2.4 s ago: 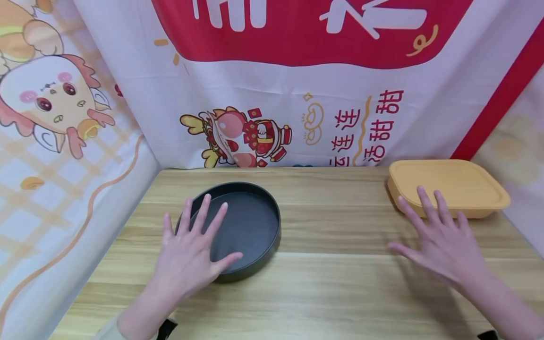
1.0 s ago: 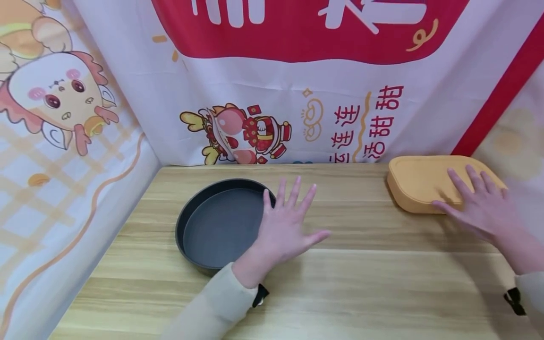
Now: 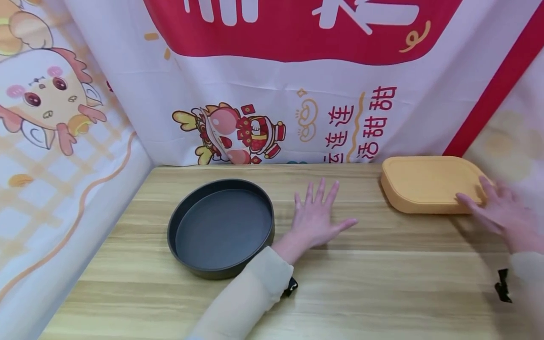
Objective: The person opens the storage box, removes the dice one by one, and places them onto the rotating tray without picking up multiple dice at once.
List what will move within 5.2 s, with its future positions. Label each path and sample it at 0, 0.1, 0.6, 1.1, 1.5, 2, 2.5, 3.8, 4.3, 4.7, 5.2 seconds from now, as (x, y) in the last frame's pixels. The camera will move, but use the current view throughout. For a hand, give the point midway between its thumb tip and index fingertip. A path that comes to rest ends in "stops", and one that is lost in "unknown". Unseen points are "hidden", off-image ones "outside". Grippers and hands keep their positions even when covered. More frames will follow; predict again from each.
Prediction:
yellow storage box: (437, 193) (437, 193) (435, 193) (429, 195) (423, 197) (409, 199) (407, 201) (368, 216) (350, 221) (344, 221) (340, 221)
yellow box lid: (439, 180) (439, 180) (436, 180) (430, 182) (424, 182) (410, 186) (407, 187) (368, 203) (351, 209) (345, 210) (340, 209)
left hand: (343, 199) (344, 198) (356, 194) (365, 192) (369, 190) (370, 194) (364, 196) (324, 215) (306, 224) (299, 224) (296, 225)
right hand: (470, 186) (469, 186) (465, 188) (465, 193) (460, 191) (443, 197) (444, 202) (409, 219) (391, 224) (385, 226) (381, 224)

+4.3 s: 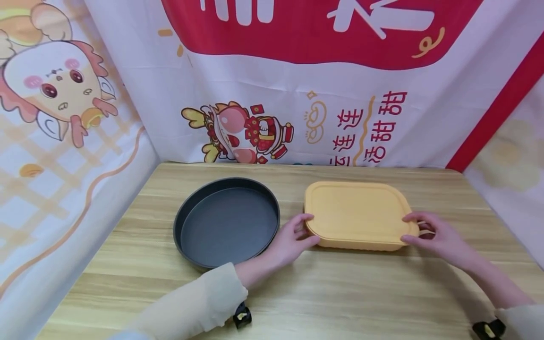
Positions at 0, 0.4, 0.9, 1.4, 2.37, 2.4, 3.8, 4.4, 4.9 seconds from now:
yellow storage box: (359, 224) (353, 224) (348, 224) (348, 224) (348, 224) (347, 224) (350, 223) stops
yellow box lid: (360, 212) (354, 213) (349, 212) (348, 213) (349, 213) (348, 213) (352, 205) (365, 197) (378, 191)
left hand: (313, 225) (307, 226) (303, 226) (300, 223) stops
right hand: (398, 229) (392, 230) (388, 228) (383, 226) (364, 242) (364, 242) (372, 230) (384, 217) (394, 209)

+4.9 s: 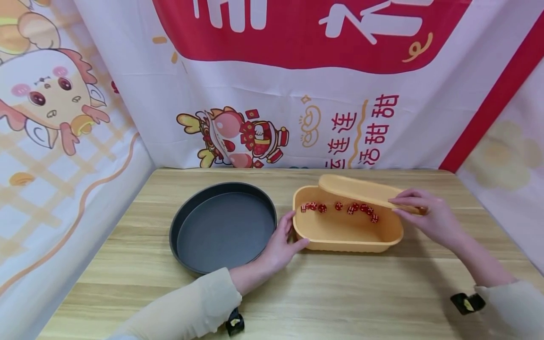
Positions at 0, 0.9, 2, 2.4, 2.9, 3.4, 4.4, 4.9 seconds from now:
yellow box lid: (372, 193) (414, 204) (431, 221) (428, 229) stops
right hand: (388, 209) (428, 192) (457, 217) (451, 230) (452, 220) (423, 206) (353, 203) (333, 205)

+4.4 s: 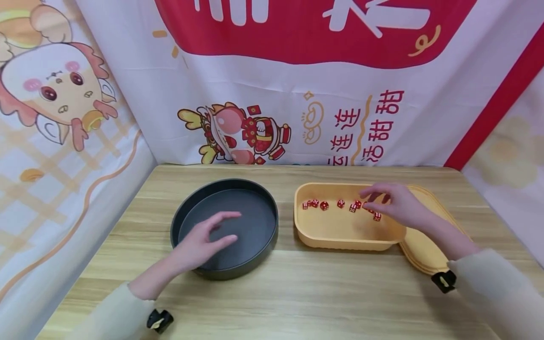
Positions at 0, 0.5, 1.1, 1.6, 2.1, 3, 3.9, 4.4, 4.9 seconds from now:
red die: (324, 205) (324, 205) (324, 205) (324, 205) (327, 209) (308, 200) (242, 208) (222, 222) (219, 231)
left hand: (235, 225) (185, 215) (181, 220) stops
right hand: (356, 201) (335, 203) (322, 205) (319, 206) (321, 211) (302, 202) (238, 208) (217, 221) (217, 224)

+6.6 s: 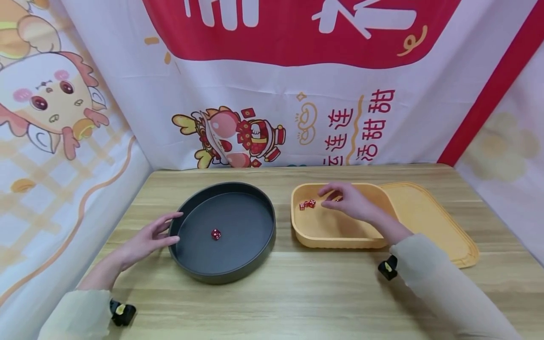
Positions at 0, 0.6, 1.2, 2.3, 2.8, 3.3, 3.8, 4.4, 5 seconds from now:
red die: (312, 203) (312, 203) (312, 211) (303, 201) (273, 206) (242, 215) (226, 230) (229, 234) (229, 235)
right hand: (316, 200) (314, 204) (305, 212) (297, 204) (267, 208) (236, 215) (221, 230) (222, 229) (250, 223)

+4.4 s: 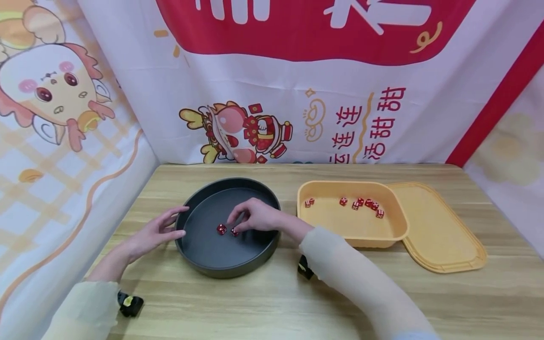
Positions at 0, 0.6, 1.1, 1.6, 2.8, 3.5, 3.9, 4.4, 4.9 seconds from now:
red die: (311, 201) (311, 201) (311, 201) (311, 201) (318, 212) (300, 201) (278, 209) (252, 217) (236, 224)
right hand: (229, 226) (257, 220) (296, 208) (308, 202) (310, 214) (295, 203) (272, 210) (246, 218) (232, 224)

